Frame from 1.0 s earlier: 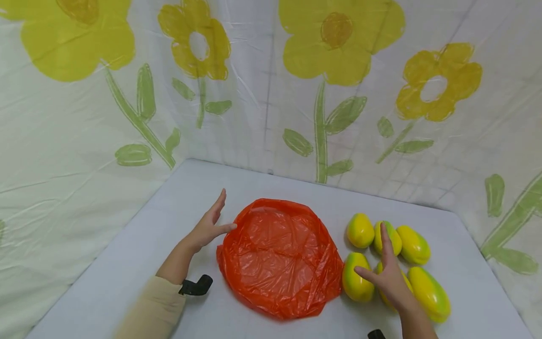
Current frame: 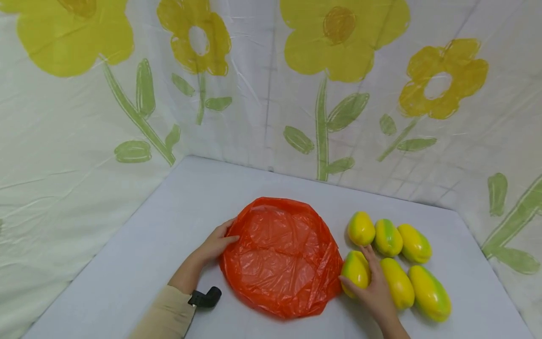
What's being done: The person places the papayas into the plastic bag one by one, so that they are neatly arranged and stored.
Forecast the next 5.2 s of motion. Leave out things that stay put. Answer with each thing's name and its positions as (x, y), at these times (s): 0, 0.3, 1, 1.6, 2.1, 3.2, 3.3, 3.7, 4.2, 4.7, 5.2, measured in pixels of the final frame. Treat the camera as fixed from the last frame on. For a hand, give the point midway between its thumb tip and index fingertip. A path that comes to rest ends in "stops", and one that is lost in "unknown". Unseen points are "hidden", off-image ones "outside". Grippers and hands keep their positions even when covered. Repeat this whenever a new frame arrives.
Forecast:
yellow-green papaya: (356, 273) (354, 273) (355, 272) (350, 246) (319, 222) (261, 219) stops
right hand: (348, 259) (347, 260) (347, 260) (348, 235) (317, 212) (255, 211) (254, 211) (252, 212) (250, 211) (254, 209) (278, 200)

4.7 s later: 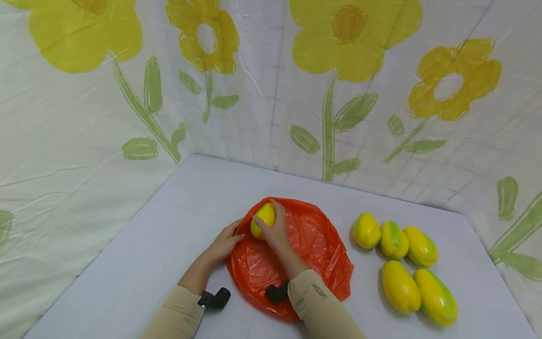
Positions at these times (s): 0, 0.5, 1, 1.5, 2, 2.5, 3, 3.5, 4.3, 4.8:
yellow-green papaya: (367, 231) (367, 231) (367, 231) (367, 231) (367, 231) (367, 231) (360, 228) (357, 224) (358, 224) (355, 214)
right hand: (259, 209) (283, 200) (305, 199) (335, 199) (358, 204) (360, 209) (358, 212) (353, 219) (355, 219) (353, 209)

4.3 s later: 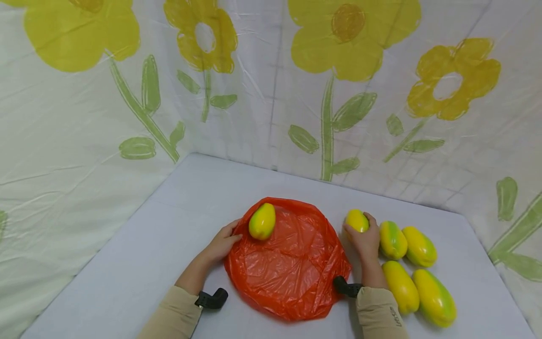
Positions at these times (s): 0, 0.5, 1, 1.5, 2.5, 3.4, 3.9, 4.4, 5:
yellow-green papaya: (357, 224) (353, 214) (340, 211) (313, 208) (288, 213) (286, 217) stops
right hand: (353, 219) (351, 209) (336, 205) (310, 203) (286, 206) (283, 211) (286, 212) (295, 212) (319, 217)

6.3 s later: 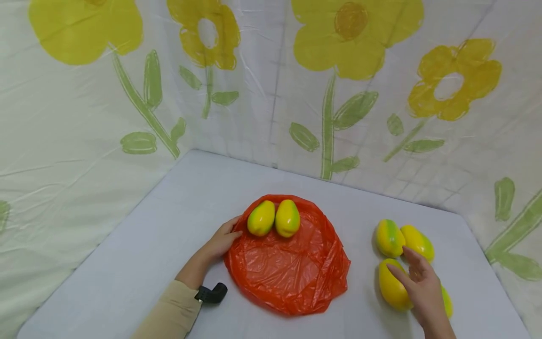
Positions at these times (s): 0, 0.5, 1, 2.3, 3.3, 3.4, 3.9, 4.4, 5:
yellow-green papaya: (395, 284) (395, 284) (391, 281) (390, 278) (377, 248) (371, 242) (347, 224) (323, 214) (310, 214)
right hand: (394, 253) (396, 261) (384, 264) (384, 261) (373, 234) (368, 229) (344, 213) (319, 205) (307, 205)

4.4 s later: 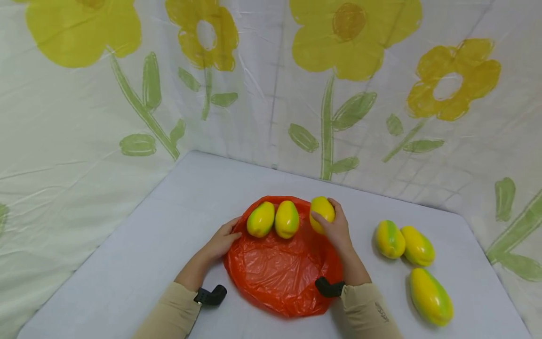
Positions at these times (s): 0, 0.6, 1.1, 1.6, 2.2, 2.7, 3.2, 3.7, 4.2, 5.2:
yellow-green papaya: (322, 215) (310, 215) (310, 220) stops
yellow-green papaya: (390, 239) (390, 239) (390, 239) (390, 239) (390, 239) (390, 239) (390, 239) (390, 239) (390, 239) (375, 227)
right hand: (319, 206) (306, 206) (307, 210) (306, 211) (311, 207) unknown

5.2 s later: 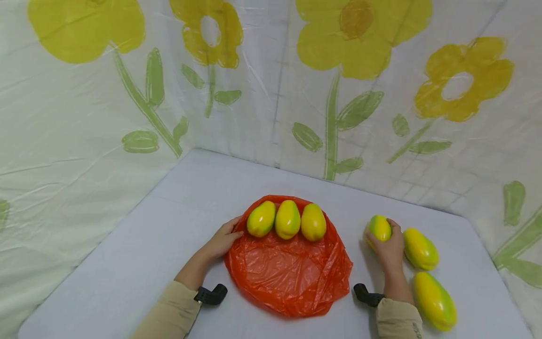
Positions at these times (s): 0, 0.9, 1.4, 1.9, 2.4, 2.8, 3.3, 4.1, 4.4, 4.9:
yellow-green papaya: (379, 231) (381, 232) (382, 232) (386, 229) (389, 226) (389, 225) (380, 225) (336, 232) (320, 229) (291, 228)
right hand: (376, 226) (381, 226) (382, 225) (386, 222) (389, 218) (389, 216) (379, 216) (336, 222) (322, 221) (293, 221)

